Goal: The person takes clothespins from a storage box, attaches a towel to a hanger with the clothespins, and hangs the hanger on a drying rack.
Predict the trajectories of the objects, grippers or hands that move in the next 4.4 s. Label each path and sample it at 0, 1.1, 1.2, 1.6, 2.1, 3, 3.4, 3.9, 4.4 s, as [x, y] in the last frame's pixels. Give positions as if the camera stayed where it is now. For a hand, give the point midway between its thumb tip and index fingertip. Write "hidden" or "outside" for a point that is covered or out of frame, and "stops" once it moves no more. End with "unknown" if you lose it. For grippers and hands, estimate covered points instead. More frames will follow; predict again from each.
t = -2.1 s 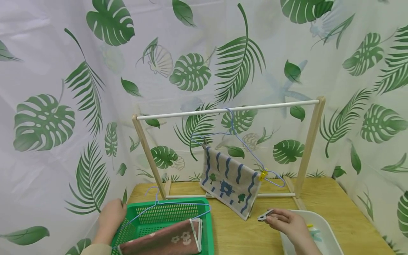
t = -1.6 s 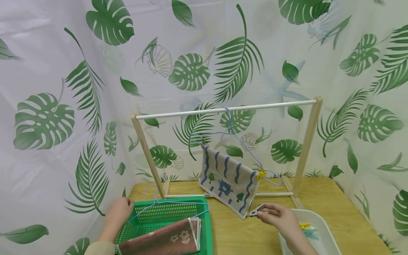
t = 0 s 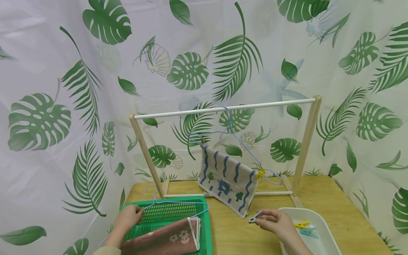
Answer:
blue wire hanger: [156, 204] [158, 195] [158, 194] [157, 191] [159, 185] [167, 176] [171, 169] [176, 161] [184, 152]
pink floral towel: [161, 239] [160, 238] [160, 237] [158, 234] [160, 228] [163, 221] [165, 216] [167, 213] [175, 207]
gray clothespin: [255, 218] [258, 222] [258, 222] [258, 220] [258, 216] [261, 203] [260, 198] [255, 194] [253, 189]
left hand: [155, 207] [155, 199] [155, 198] [156, 195] [158, 188] [164, 179] [167, 173] [169, 165] [174, 158]
right hand: [258, 208] [260, 211] [260, 211] [261, 210] [262, 204] [264, 195] [264, 190] [260, 187] [257, 183]

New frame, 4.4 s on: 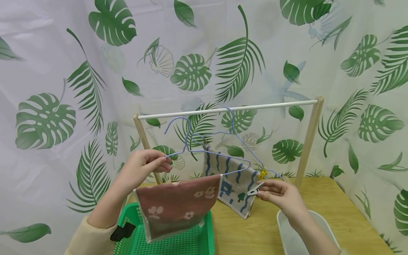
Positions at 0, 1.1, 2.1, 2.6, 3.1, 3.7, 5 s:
blue wire hanger: [187, 152] [202, 141] [219, 154] [221, 155] [222, 157] [223, 160] [224, 161]
pink floral towel: [178, 206] [201, 201] [213, 207] [215, 208] [217, 210] stops
gray clothespin: [255, 190] [266, 171] [266, 179] [265, 180] [266, 185] [265, 187] [261, 188]
left hand: [178, 157] [190, 148] [206, 157] [208, 158] [209, 160] stops
right hand: [259, 183] [269, 167] [268, 173] [267, 178] [269, 184] [268, 186] [259, 181]

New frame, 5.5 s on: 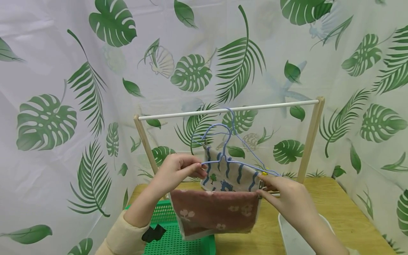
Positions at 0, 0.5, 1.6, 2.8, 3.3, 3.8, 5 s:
blue wire hanger: [224, 161] [222, 161] [215, 160] [189, 156] [171, 157] [149, 161] [140, 189]
pink floral towel: [216, 212] [216, 213] [213, 212] [195, 210] [184, 210] [170, 215] [155, 233]
gray clothespin: [261, 187] [261, 187] [257, 183] [236, 176] [222, 174] [201, 174] [186, 198]
left hand: [210, 163] [209, 164] [204, 163] [181, 163] [168, 165] [147, 171] [138, 195]
right hand: [259, 179] [259, 178] [265, 181] [280, 182] [286, 183] [292, 186] [308, 204]

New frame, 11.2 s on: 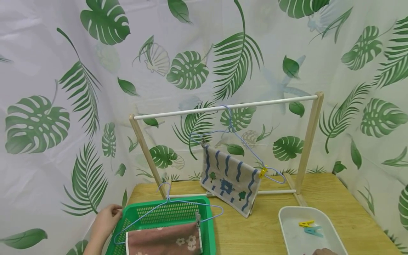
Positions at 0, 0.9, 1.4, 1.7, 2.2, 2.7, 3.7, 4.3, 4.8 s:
red clothespin: hidden hidden [298, 241] [294, 236] [287, 223] [276, 212] [252, 204] [243, 209] [237, 214]

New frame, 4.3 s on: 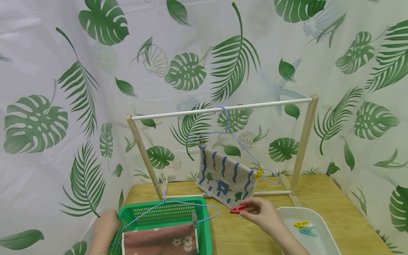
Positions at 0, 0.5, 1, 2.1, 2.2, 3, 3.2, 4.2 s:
blue wire hanger: [165, 203] [165, 203] [165, 203] [164, 204] [164, 204] [162, 205] [162, 205] [165, 194]
gray clothespin: [194, 219] [194, 219] [194, 219] [194, 220] [194, 220] [192, 221] [193, 221] [193, 208]
red clothespin: [239, 210] [234, 214] [237, 217] [242, 217] [241, 217] [246, 217] stops
left hand: [131, 214] [141, 198] [152, 199] [160, 208] [160, 208] [154, 214] [154, 213] [152, 203]
right hand: [243, 203] [238, 207] [241, 210] [245, 209] [245, 209] [250, 208] stops

